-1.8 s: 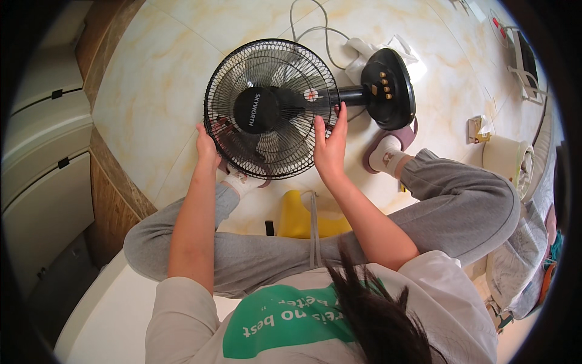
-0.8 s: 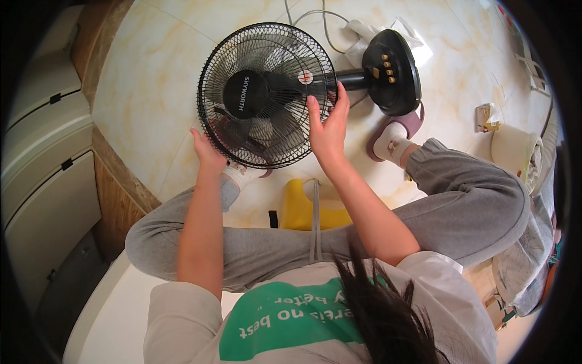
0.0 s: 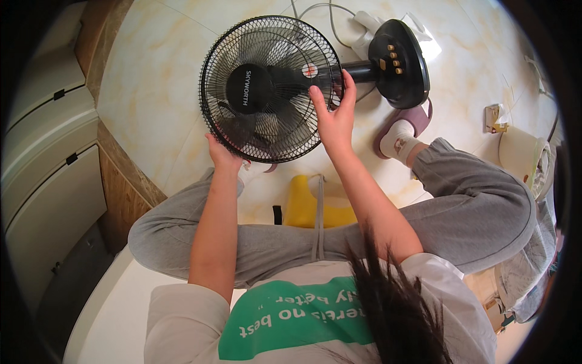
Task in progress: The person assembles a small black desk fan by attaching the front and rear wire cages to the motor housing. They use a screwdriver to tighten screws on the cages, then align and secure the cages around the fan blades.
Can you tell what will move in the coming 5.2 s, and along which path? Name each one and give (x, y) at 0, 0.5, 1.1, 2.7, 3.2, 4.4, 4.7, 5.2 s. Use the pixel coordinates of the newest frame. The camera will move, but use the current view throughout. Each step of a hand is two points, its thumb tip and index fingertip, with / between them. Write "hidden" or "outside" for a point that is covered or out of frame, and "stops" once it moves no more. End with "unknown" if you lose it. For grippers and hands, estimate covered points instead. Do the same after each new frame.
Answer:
black desk fan: (287, 86) (287, 87) (284, 84) (285, 84) (283, 87) (273, 95) stops
left hand: (204, 133)/(224, 118) (203, 135)/(225, 119) (199, 117)/(221, 110) (228, 142)/(240, 134) (238, 148)/(251, 123) (204, 115)/(212, 108) (204, 122)/(215, 114) (203, 127)/(208, 126)
right hand: (310, 89)/(343, 73) (310, 92)/(346, 77) (301, 93)/(338, 74) (302, 86)/(338, 66) (297, 98)/(346, 69) (295, 101)/(333, 84) (307, 67)/(342, 61) (269, 39)/(306, 28)

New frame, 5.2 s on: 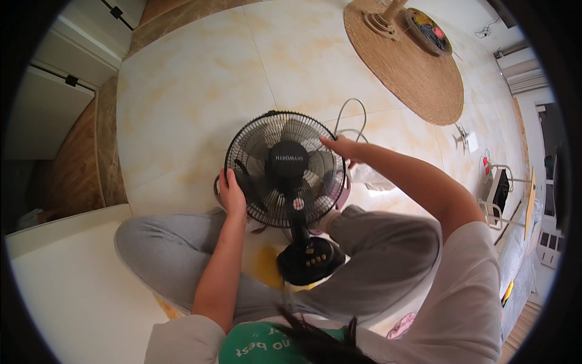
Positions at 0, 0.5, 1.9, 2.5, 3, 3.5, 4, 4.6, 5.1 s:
left hand: (228, 168)/(223, 168) (219, 177)/(220, 174) (219, 175)/(224, 175) (227, 175)/(218, 182) (226, 177)/(219, 178) (223, 172)/(231, 177) (263, 120)/(258, 119) (260, 126)/(256, 124) (257, 125)/(252, 123)
right hand: (317, 138)/(337, 142) (324, 146)/(330, 142) (322, 144)/(335, 132) (323, 143)/(337, 130) (321, 144)/(337, 131) (324, 135)/(336, 135) (314, 132)/(321, 117) (308, 136)/(314, 122) (308, 131)/(319, 122)

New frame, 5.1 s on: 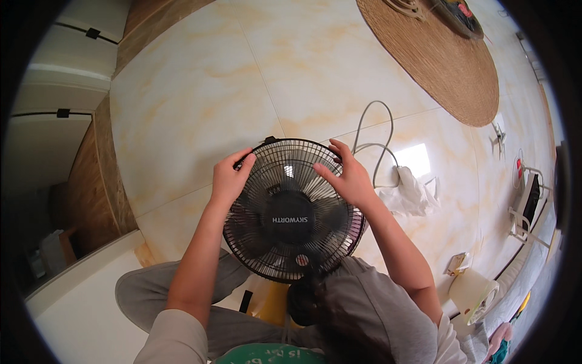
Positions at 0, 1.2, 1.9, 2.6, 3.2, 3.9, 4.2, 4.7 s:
black desk fan: (294, 218) (291, 219) (288, 218) (289, 217) (293, 222) (290, 224) (284, 221) (276, 209)
left hand: (254, 156)/(250, 150) (243, 140)/(253, 154) (249, 154)/(253, 157) (243, 151)/(244, 150) (268, 274)/(258, 262) (275, 254)/(280, 242) (255, 233)/(269, 226) (235, 203)/(257, 208)
right hand: (316, 165)/(332, 145) (329, 186)/(346, 162) (325, 182)/(340, 166) (329, 179)/(337, 162) (349, 225)/(344, 209) (340, 228)/(338, 202) (330, 207)/(322, 195) (305, 205)/(312, 183)

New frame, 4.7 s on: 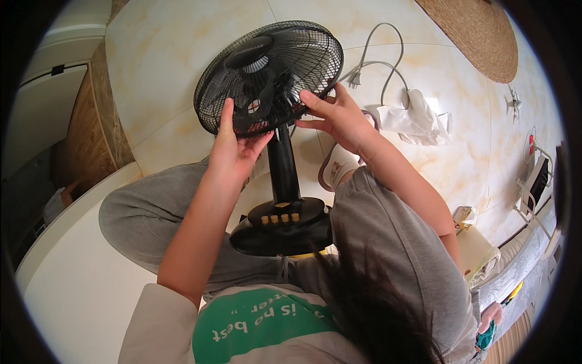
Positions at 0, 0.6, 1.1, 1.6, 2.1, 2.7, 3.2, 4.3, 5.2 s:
black desk fan: (272, 105) (271, 101) (272, 102) (281, 98) (280, 96) (276, 101) (281, 102) (261, 108) (276, 111)
left hand: (227, 98)/(252, 109) (241, 90)/(257, 93) (290, 123)/(273, 108) (240, 93)/(264, 81) (247, 95)/(262, 87) (221, 110)/(254, 98) (254, 106)/(265, 103) (204, 124)/(231, 118) (230, 143)/(254, 131)
right hand: (302, 91)/(313, 82) (287, 83)/(303, 27) (257, 108)/(247, 82) (264, 104)/(271, 61) (259, 105)/(258, 67) (345, 84)/(328, 90) (329, 93)/(322, 98) (287, 117)/(284, 110) (299, 117)/(320, 144)

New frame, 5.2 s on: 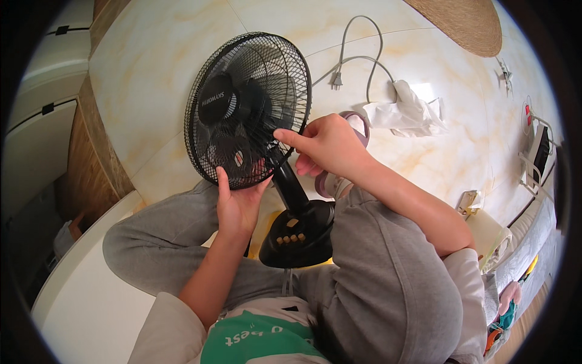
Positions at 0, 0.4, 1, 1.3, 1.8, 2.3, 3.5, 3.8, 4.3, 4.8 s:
black desk fan: (256, 129) (274, 131) (277, 130) (280, 132) (280, 135) (262, 151) (249, 112) (242, 120) (246, 119) (265, 97)
left hand: (217, 167)/(240, 151) (256, 182)/(253, 165) (198, 110)/(210, 121) (201, 106)/(208, 112) (227, 71)/(228, 72) (163, 143)/(148, 108) (186, 137)/(128, 76) (203, 144)/(148, 60) (196, 132)/(132, 67) (237, 172)/(192, 133)
right hand: (277, 135)/(305, 157) (324, 137)/(340, 159) (319, 82)/(341, 80) (330, 86)/(347, 86) (318, 71)/(328, 63) (341, 109)/(339, 45) (278, 112)/outside (258, 128)/(228, 17) (259, 139)/(229, 20) (355, 131)/(347, 12)

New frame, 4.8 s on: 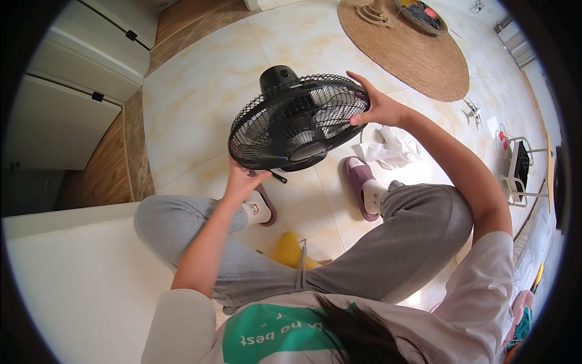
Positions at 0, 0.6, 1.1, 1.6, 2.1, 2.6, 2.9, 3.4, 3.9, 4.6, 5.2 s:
black desk fan: (297, 122) (296, 111) (293, 105) (290, 109) (295, 115) (294, 116) (288, 115) (266, 104) (314, 112) (298, 85) (298, 87)
yellow and black screwdriver: hidden hidden hidden (386, 246) (386, 246) (386, 246) (386, 246) (386, 246) (385, 206) (346, 42) (340, 62)
left hand: (270, 172)/(244, 139) (268, 157)/(252, 145) (260, 150)/(253, 145) (266, 158)/(271, 150) (292, 169)/(289, 164) (291, 170)/(289, 165) (292, 171)/(292, 162) (267, 165)/(269, 158) (246, 73)/(245, 49) (252, 74)/(259, 70) (260, 76)/(261, 75)
right hand: (347, 122)/(344, 74) (352, 114)/(355, 93) (348, 103)/(355, 89) (348, 117)/(351, 102) (349, 134)/(351, 116) (350, 137)/(352, 120) (346, 132)/(346, 110) (403, 252)/(403, 253) (379, 235)/(382, 234) (355, 85)/(350, 59) (367, 99)/(353, 67)

